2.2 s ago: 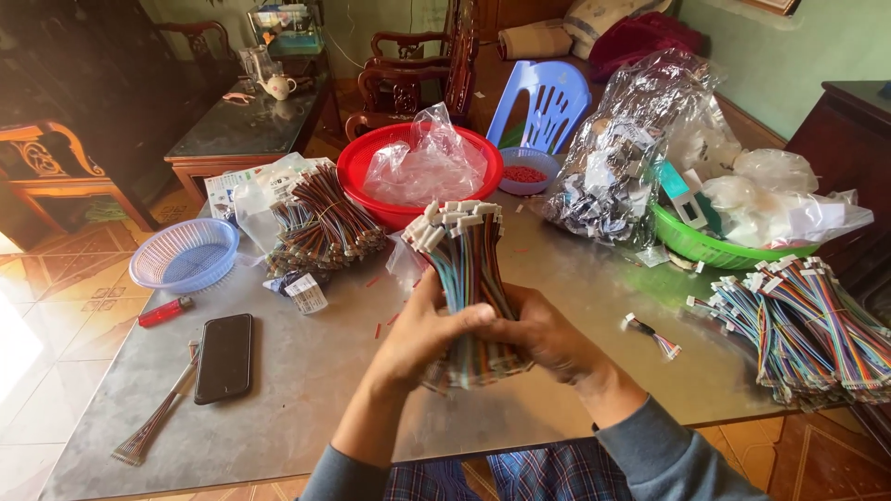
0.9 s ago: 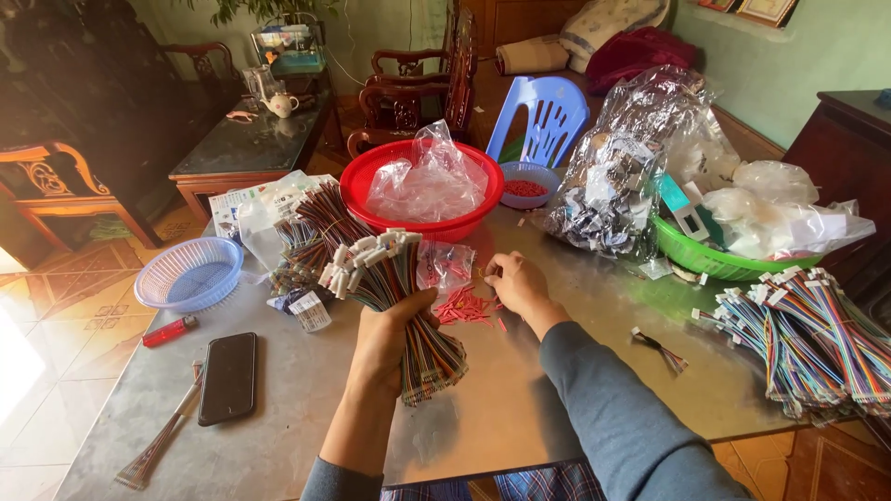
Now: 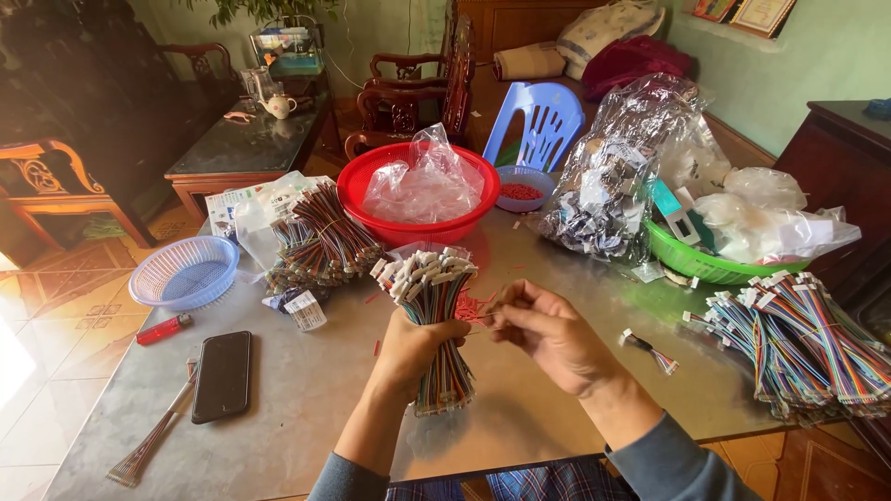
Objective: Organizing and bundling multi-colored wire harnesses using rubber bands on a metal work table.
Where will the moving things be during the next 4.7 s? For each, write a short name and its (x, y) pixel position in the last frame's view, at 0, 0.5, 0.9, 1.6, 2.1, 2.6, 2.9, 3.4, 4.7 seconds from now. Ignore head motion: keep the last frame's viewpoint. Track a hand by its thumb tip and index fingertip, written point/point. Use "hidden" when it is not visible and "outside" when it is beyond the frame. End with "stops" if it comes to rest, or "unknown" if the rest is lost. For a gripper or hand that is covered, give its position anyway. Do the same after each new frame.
multicolored wire harness bundle: (436, 327) (454, 350) (472, 367) (476, 387) (495, 366) (469, 349) (446, 338) (295, 293) (306, 243)
yellow rubber band: (483, 315) (510, 308) (482, 332) (488, 317) (514, 316) hidden hidden hidden (295, 240)
left hand: (470, 326)/(455, 322) (490, 352)/(480, 342) (503, 356)/(500, 359) (509, 393)/(497, 364) (507, 390)/(491, 361) (516, 348)/(514, 317) (487, 327)/(473, 328) (314, 278)/(311, 269) (770, 429)/(754, 292)
right hand: (504, 310)/(500, 300) (504, 350)/(474, 326) (520, 351)/(450, 329) (540, 384)/(462, 306) (556, 391)/(520, 322) (552, 388)/(500, 317) (499, 343)/(508, 338) (407, 449)/(438, 423) (421, 435)/(447, 417)

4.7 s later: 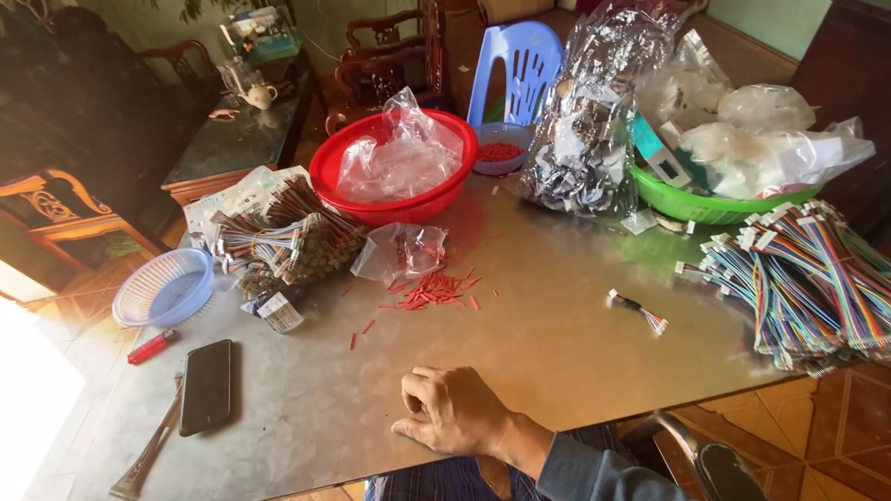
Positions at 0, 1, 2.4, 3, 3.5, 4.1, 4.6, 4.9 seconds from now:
multicolored wire harness bundle: (833, 271) (833, 271) (833, 271) (849, 265) (837, 289) (846, 287) (846, 231) (646, 305)
pile of small red tubes: (433, 289) (448, 293) stops
left hand: (639, 477)/(615, 304) (439, 352)/(404, 314) (434, 340)/(427, 323) (436, 338)/(428, 321) (439, 341)/(431, 324) (441, 349)/(434, 327) (438, 348)/(429, 322) (491, 364)/(481, 332)
right hand: (397, 431)/(421, 410) (485, 278)/(477, 291) (638, 257)/(650, 234) (841, 241)/(856, 226) (805, 282)/(821, 264) (817, 280)/(840, 269) (842, 216)/(870, 208) (658, 272)/(651, 252)

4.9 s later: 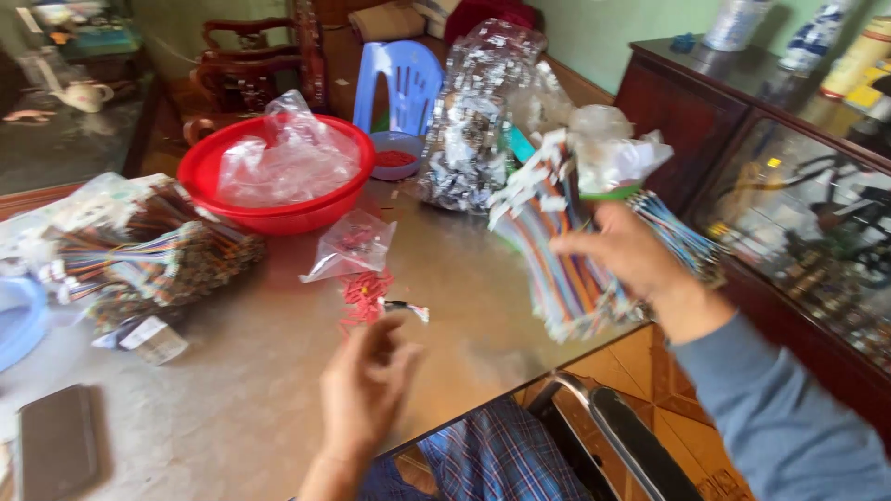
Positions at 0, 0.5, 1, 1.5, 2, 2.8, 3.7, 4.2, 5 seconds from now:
multicolored wire harness bundle: (560, 248) (398, 350) (391, 367) (389, 370) (437, 381) (373, 369) (463, 293) (457, 305) (457, 305)
yellow rubber band: hidden (394, 342) (390, 356) (396, 361) (402, 314) hidden hidden hidden hidden
left hand: (415, 350)/(402, 322) (425, 369)/(422, 336) (413, 377)/(424, 359) (407, 394)/(417, 388) (445, 429)/(444, 395) (397, 383)/(411, 365) (466, 273)/(443, 263) (76, 457)/outside outside
right hand: (550, 243)/(542, 229) (421, 346)/(403, 338) (415, 359)/(418, 345) (431, 361)/(425, 354) (401, 342)/(369, 318) (462, 321)/(459, 322) (544, 274)/(528, 252) (536, 266)/(525, 249) (444, 480)/(411, 417)

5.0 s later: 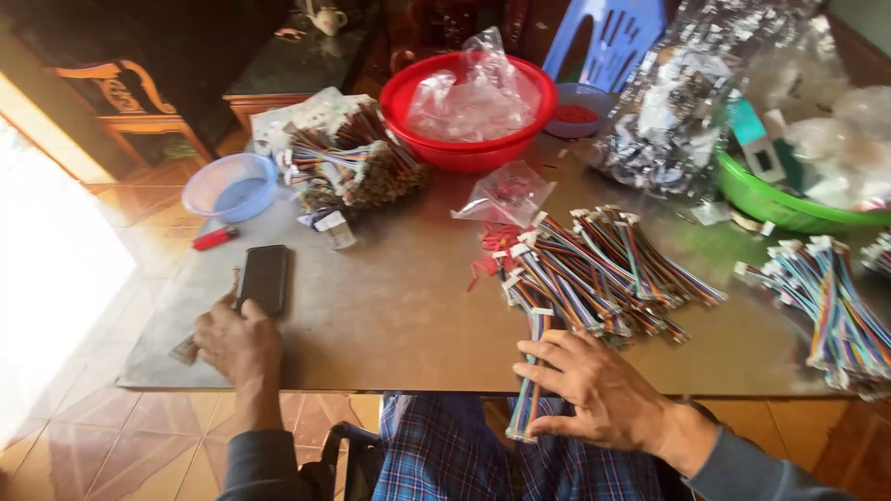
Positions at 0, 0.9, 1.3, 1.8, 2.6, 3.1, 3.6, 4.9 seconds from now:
short black-sleeved connector cable: (528, 266) (528, 266) (528, 266) (528, 266) (528, 266) (502, 245) (466, 194) (646, 194)
multicolored wire harness bundle: (601, 278) (601, 278) (601, 278) (601, 278) (610, 258) stops
small clear plastic bag: (505, 195) (505, 195) (505, 195) (505, 195) (505, 195) (505, 195) (491, 175) (491, 179)
left hand: (244, 305)/(230, 296) (289, 302)/(240, 303) (289, 298)/(225, 292) (578, 429)/(533, 316) (600, 335)/(554, 250) (447, 272)/(441, 259) (447, 273)/(447, 265) (447, 279)/(448, 264)
right hand: (528, 434)/(515, 366) (703, 262)/(704, 242) (698, 266)/(693, 252) (689, 253)/(702, 245) (669, 265)/(670, 253) (523, 265)/(520, 261) (513, 201)/(514, 209) (657, 207)/(639, 211)

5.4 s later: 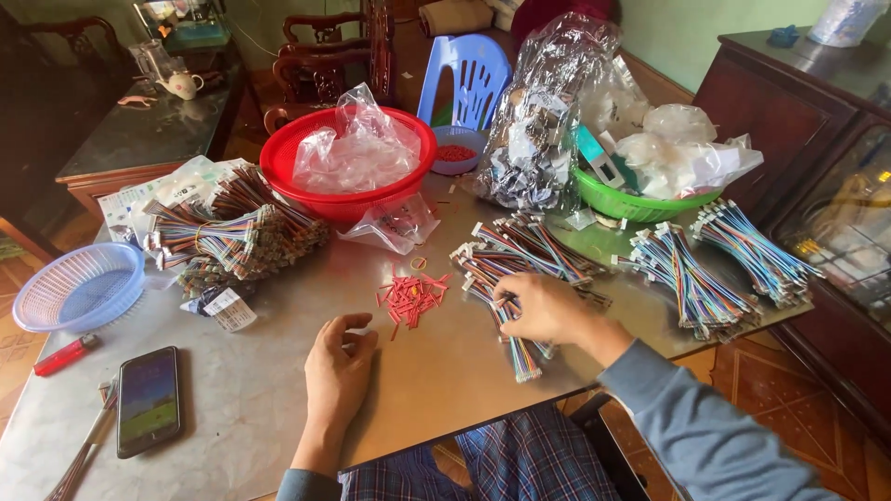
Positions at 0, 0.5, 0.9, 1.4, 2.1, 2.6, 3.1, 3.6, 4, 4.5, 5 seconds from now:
short black-sleeved connector cable: (504, 301) (501, 287) (503, 244) (435, 296) (391, 338) (414, 329) (412, 332) (408, 349) (411, 345) (412, 353) (422, 333)
single multicolored wire harness: hidden hidden hidden (428, 286) (364, 269) (418, 284) (401, 315) (404, 325) (411, 331) stops
left hand: (369, 337)/(371, 322) (355, 333)/(362, 325) (365, 335)/(370, 327) (370, 318)/(388, 303) (345, 324)/(340, 305) (372, 324)/(372, 308) (382, 323)/(385, 305) (400, 328)/(402, 311) (406, 329)/(408, 315) stops
right hand: (506, 328)/(499, 304) (489, 297)/(507, 290) (497, 251)/(496, 241) (458, 291)/(439, 289) (410, 335)/(401, 331) (411, 322)/(395, 321) (413, 312)/(401, 295) (417, 333)/(402, 318) (418, 338)/(405, 325) (418, 345)/(404, 330) (426, 335)/(444, 345)

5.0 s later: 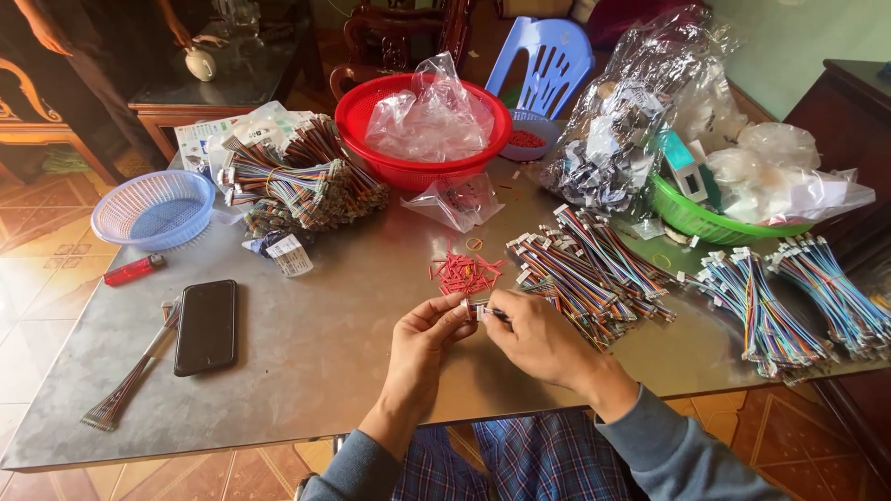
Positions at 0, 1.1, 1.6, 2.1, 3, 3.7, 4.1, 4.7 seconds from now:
short black-sleeved connector cable: (491, 313) (511, 290) (511, 279) (574, 260) (538, 320) (503, 270) (529, 253) (543, 294)
single multicolored wire harness: (476, 309) (479, 302) (391, 310) (352, 291) (348, 326) stops
single multicolored wire harness: hidden hidden hidden hidden (503, 315) (472, 297) (461, 250) (510, 259)
left hand: (464, 310)/(466, 298) (449, 302)/(451, 287) (391, 284)/(363, 253) (373, 293)/(348, 253) (484, 316)/(479, 301) (415, 284)/(426, 275) (404, 280)/(408, 269) (451, 298)/(450, 287)
right hand: (485, 316)/(501, 330) (488, 316)/(499, 281) (495, 287)/(497, 286) (560, 276)/(579, 258) (540, 320)/(534, 320) (505, 278)/(495, 274) (530, 266)/(516, 246) (516, 291)/(502, 284)

